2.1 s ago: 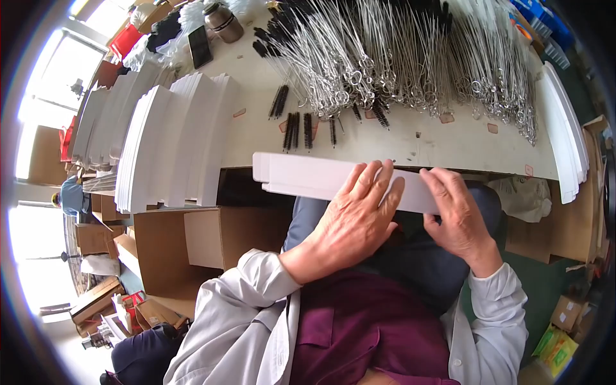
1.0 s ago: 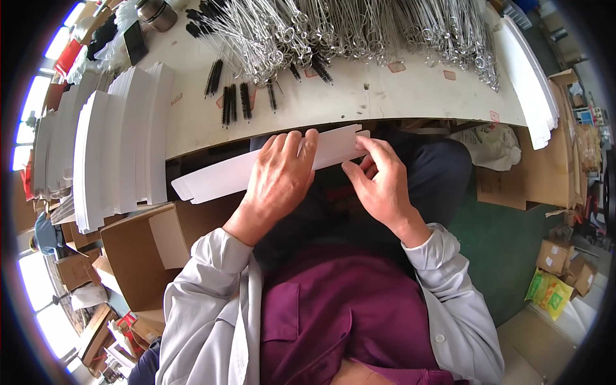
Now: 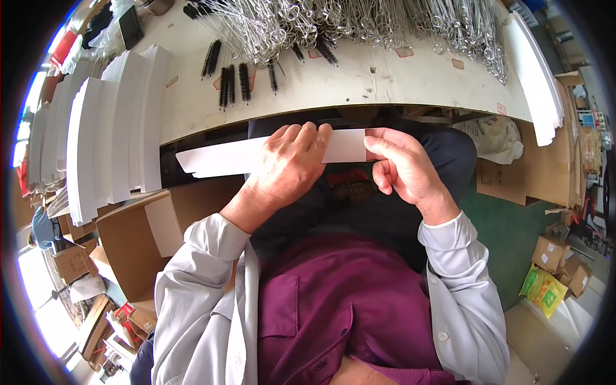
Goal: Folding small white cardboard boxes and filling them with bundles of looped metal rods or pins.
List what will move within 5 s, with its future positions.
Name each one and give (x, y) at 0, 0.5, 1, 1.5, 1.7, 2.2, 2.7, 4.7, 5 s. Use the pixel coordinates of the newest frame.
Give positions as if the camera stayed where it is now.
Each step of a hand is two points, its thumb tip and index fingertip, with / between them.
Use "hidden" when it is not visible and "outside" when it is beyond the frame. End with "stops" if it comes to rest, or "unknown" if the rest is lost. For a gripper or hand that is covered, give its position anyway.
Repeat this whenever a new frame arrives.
long white cardboard box: (274, 154) (278, 148) (303, 119) (305, 105) (308, 97) (312, 89) (317, 95) (340, 88) (331, 114)
left hand: (316, 161)/(328, 123) (334, 150)/(342, 114) (301, 142)/(302, 94) (312, 125)/(311, 76) (310, 121)/(305, 71) (323, 105)/(317, 67) (327, 114)/(319, 76) (277, 127)/(283, 95) (240, 148)/(250, 119)
right hand: (371, 137)/(358, 140) (354, 151)/(353, 109) (371, 136)/(372, 90) (364, 117)/(360, 74) (368, 109)/(364, 68) (375, 97)/(370, 63) (375, 107)/(368, 69) (410, 101)/(421, 62) (417, 117)/(411, 89)

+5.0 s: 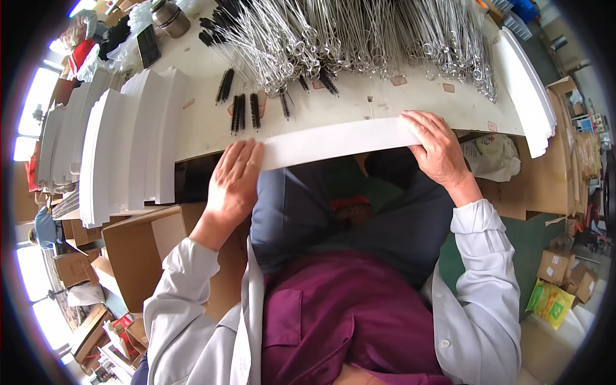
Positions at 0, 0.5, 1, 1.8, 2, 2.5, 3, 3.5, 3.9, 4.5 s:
long white cardboard box: (332, 141) (285, 201) (302, 188) (308, 198) (310, 198) (313, 204) (312, 204) (315, 207) (319, 209) (317, 211)
left hand: (249, 170)/(260, 143) (315, 210)/(309, 174) (316, 204)/(298, 171) (320, 208)/(305, 178) (325, 209)/(311, 173) (323, 214)/(317, 188) (326, 211)/(314, 185) (328, 215)/(311, 180) (330, 219)/(317, 195) (329, 218)/(317, 197)
right hand: (411, 141)/(405, 115) (329, 183)/(315, 165) (332, 192)/(338, 170) (329, 196)/(327, 190) (330, 197)/(325, 199) (325, 205)/(325, 200) (325, 202)/(323, 185) (320, 200)/(324, 196) (328, 195)/(330, 199) (327, 202)/(327, 201)

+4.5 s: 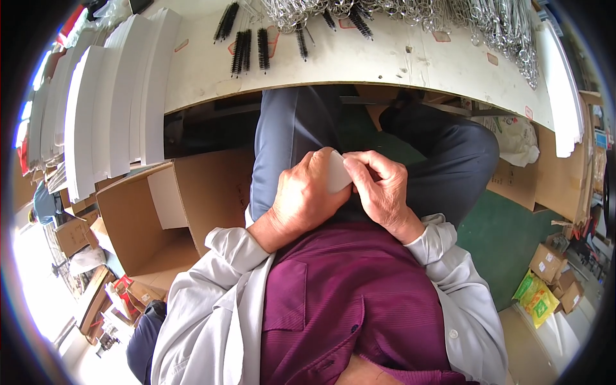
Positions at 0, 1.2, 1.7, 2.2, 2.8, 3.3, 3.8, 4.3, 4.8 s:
long white cardboard box: (335, 174) (263, 142) (190, 85) (185, 69) stops
left hand: (345, 179)/(333, 155) (282, 155)/(252, 122) (208, 26)/(184, 38) (261, 27)/(252, 27) (252, 21)/(247, 16) outside unknown
right hand: (346, 162)/(345, 160) (353, 110)/(354, 93) (364, 57)/(365, 53) (366, 61)/(364, 57) (366, 60)/(366, 57) (366, 62)/(365, 56) (361, 63)/(361, 59) (237, 30)/(253, 10) outside

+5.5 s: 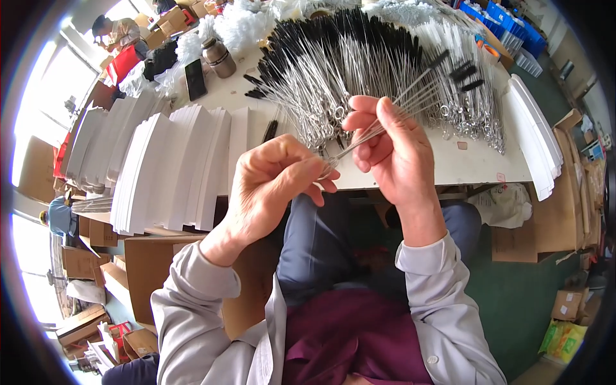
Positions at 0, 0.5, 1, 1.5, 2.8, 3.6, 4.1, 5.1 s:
bundle of black-bristled wire brushes: (399, 111) (415, 134) (428, 139) (442, 134) (479, 146) (475, 142) (440, 100) (393, 163)
bundle of white-bristled wire brushes: hidden hidden hidden hidden hidden (453, 91) (458, 49) (393, 166)
left hand: (315, 162)/(319, 172) (330, 172)/(336, 180) (366, 201)/(368, 208) (386, 219)/(386, 223) (431, 147)/(430, 144) (458, 96)/(455, 94) (454, 18)/(451, 20) (359, 70)/(361, 79)
right hand: (389, 101)/(355, 101) (394, 142)/(382, 138) (435, 132)/(419, 131) (445, 139)/(425, 136) (476, 150)/(465, 149) (472, 143)/(461, 145) (442, 95)/(431, 93) (405, 174)/(388, 184)

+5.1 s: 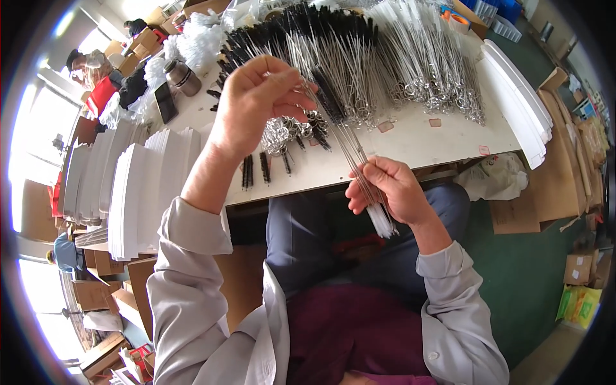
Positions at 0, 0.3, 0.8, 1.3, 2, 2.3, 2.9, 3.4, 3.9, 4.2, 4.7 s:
long white cardboard box: (214, 183) (214, 183) (214, 183) (214, 183) (215, 180) (200, 177) (191, 174) (229, 191) (277, 219) (278, 254) (288, 258)
bundle of black-bristled wire brushes: (354, 154) (353, 164) (347, 176) (348, 187) (341, 193) (329, 207) (312, 226) (316, 214) (326, 218) (333, 221) (344, 226)
bundle of white-bristled wire brushes: (348, 159) (344, 167) (340, 173) (342, 185) (336, 192) (324, 205) (307, 228) (314, 217) (325, 219) (333, 221) (344, 223)
left hand: (291, 69)/(296, 77) (291, 100)/(295, 106) (291, 118)/(291, 122) (297, 174)/(303, 165) (224, 199)/(212, 206) (216, 195)/(223, 191) (216, 176)/(222, 160) (256, 189)/(277, 185) (323, 260)/(318, 235) (319, 256)/(322, 229) (320, 252)/(311, 232)
right hand: (368, 164)/(352, 176) (367, 181)/(352, 189) (359, 194)/(350, 198) (359, 199)/(355, 209) (353, 202)/(353, 214) (347, 216)/(348, 228) (337, 235)/(341, 245) (318, 216)/(315, 215) (352, 218)/(349, 219) (343, 236)/(338, 231) (346, 199)/(357, 207)

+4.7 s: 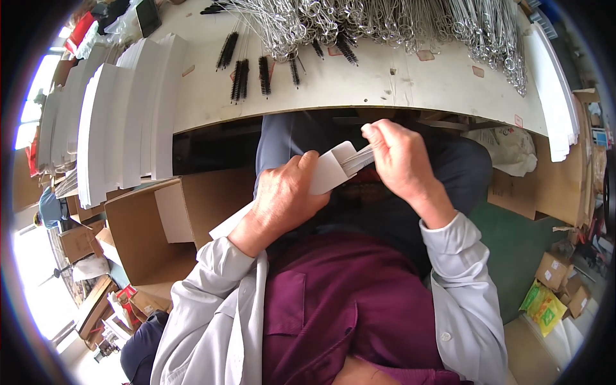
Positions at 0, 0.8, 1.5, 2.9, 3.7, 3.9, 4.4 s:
long white cardboard box: (284, 193) (288, 190) (289, 193) (326, 173) (328, 174) stops
left hand: (322, 187)/(314, 162) (325, 180)/(310, 159) (323, 184)/(314, 156) (338, 188)/(335, 144) (339, 185)/(326, 148) (339, 184)/(329, 153) (339, 190)/(329, 156)
right hand: (367, 129)/(378, 140) (365, 139)/(361, 138) (364, 141)/(362, 138) (353, 164)/(345, 154) (337, 162)/(337, 157) (342, 158)/(341, 159) (345, 155)/(345, 166)

